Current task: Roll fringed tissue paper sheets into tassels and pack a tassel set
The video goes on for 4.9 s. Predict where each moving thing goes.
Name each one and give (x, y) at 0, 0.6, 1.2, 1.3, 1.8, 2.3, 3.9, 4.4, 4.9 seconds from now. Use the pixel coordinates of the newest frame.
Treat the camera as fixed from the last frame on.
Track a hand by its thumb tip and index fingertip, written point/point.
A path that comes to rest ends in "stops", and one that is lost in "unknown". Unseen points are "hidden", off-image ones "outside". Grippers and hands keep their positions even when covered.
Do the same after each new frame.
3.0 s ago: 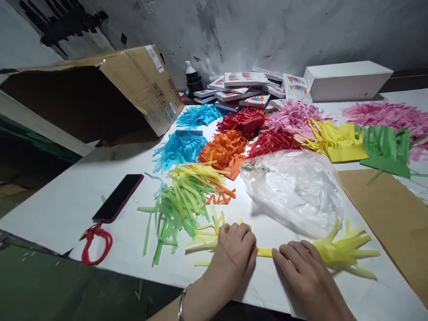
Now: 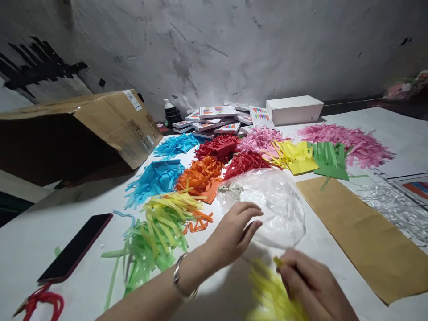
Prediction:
yellow tissue paper tassel: (273, 290) (288, 228) (293, 226) (293, 225) (286, 260) outside (141, 238) (167, 206) (167, 206)
left hand: (260, 224)/(266, 219) (267, 199)/(273, 201) (272, 203)/(273, 201) (274, 205)/(273, 204) (277, 233)/(267, 229) (269, 279)/(259, 270) (134, 233)/(142, 217) unknown
right hand: (278, 263)/(281, 286) (300, 199)/(299, 210) (291, 206)/(285, 207) (289, 208)/(284, 210) (281, 234)/(281, 249) (270, 275)/(273, 295) unknown

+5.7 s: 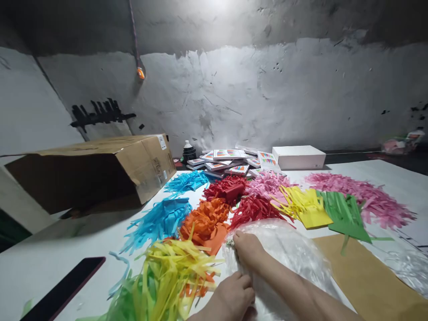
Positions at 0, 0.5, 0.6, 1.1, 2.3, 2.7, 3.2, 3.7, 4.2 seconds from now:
stack of folded pink fringed sheets: (267, 187) (267, 187) (267, 187) (270, 185) (255, 195) outside outside outside outside
clear plastic bag: (281, 267) (274, 261) stops
left hand: (250, 314)/(248, 310) (254, 252)/(262, 257) (258, 230)/(263, 235) (267, 200)/(266, 194) (255, 169)/(257, 168) outside outside outside outside
right hand: (232, 252)/(234, 242) (280, 219)/(280, 213) (285, 214)/(285, 209) (275, 207)/(276, 200) (273, 190)/(269, 183) outside outside outside outside

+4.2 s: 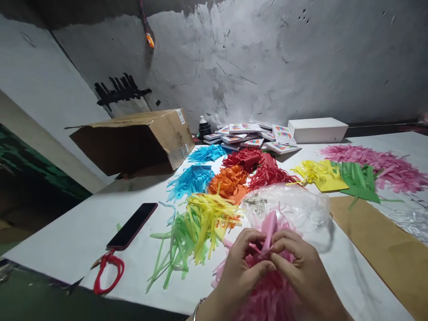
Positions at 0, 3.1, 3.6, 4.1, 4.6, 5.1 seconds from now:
stack of folded pink fringed sheets: (264, 266) (293, 167) stops
pink tissue paper tassel: hidden (333, 282) (325, 275) (276, 268) (281, 271) (284, 268)
left hand: (274, 261)/(269, 243) outside (271, 284)/(271, 272) (281, 314)/(290, 296) (280, 306)/(288, 291) (271, 283)/(285, 283)
right hand: (269, 250)/(270, 262) (379, 263)/(360, 243) outside/(329, 289) (293, 310)/(286, 281) unknown

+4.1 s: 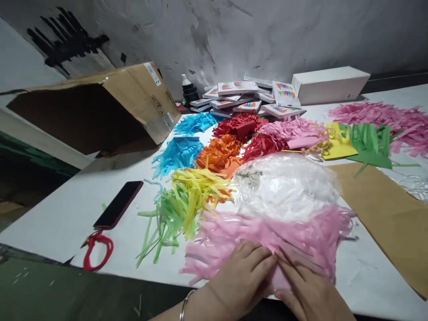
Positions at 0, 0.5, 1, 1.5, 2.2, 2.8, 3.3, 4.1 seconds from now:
pink tissue paper tassel: (267, 243) (273, 245) (276, 243) (275, 234) (271, 232) (270, 238) (268, 232) (272, 244)
left hand: (271, 287)/(281, 270) (270, 278)/(279, 265) (261, 260)/(276, 259) (259, 228)/(257, 239) (266, 242)/(269, 248) (256, 237)/(254, 242) (262, 238)/(263, 246) (257, 238)/(257, 243)

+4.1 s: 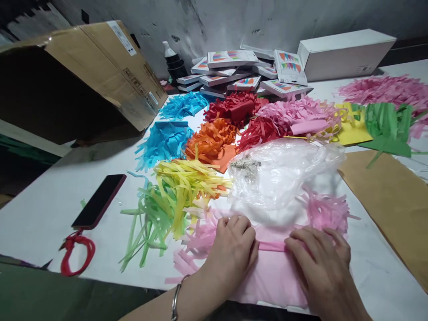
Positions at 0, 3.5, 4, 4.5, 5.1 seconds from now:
pink tissue paper tassel: (271, 245) hidden (291, 221) (290, 217) (292, 217)
left hand: (254, 238)/(254, 243) (292, 239)/(289, 242) (285, 208)/(288, 207) (289, 173)/(291, 179) (295, 179)/(295, 182)

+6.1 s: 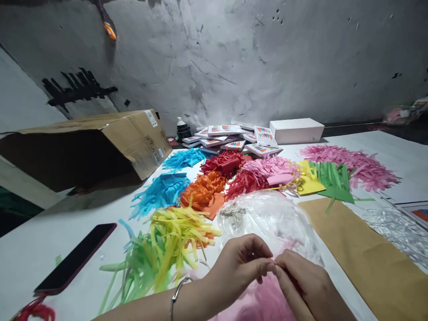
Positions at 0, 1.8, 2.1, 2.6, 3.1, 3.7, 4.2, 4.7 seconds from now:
pink tissue paper tassel: (264, 296) (163, 233) stops
pink fringed tissue sheet: hidden (262, 311) (254, 307) (249, 313) (258, 310) (256, 308) (256, 305) (251, 305)
left hand: (284, 268)/(272, 265) outside/(250, 311) (220, 275)/(221, 263) (230, 285)/(227, 259) outside (241, 299)/(242, 308) (237, 292)/(239, 301) outside
right hand: (278, 268)/(278, 285) outside/(289, 288) outside/(252, 305) outside/(251, 319) outside (266, 287)/(269, 300) outside/(258, 319) outside

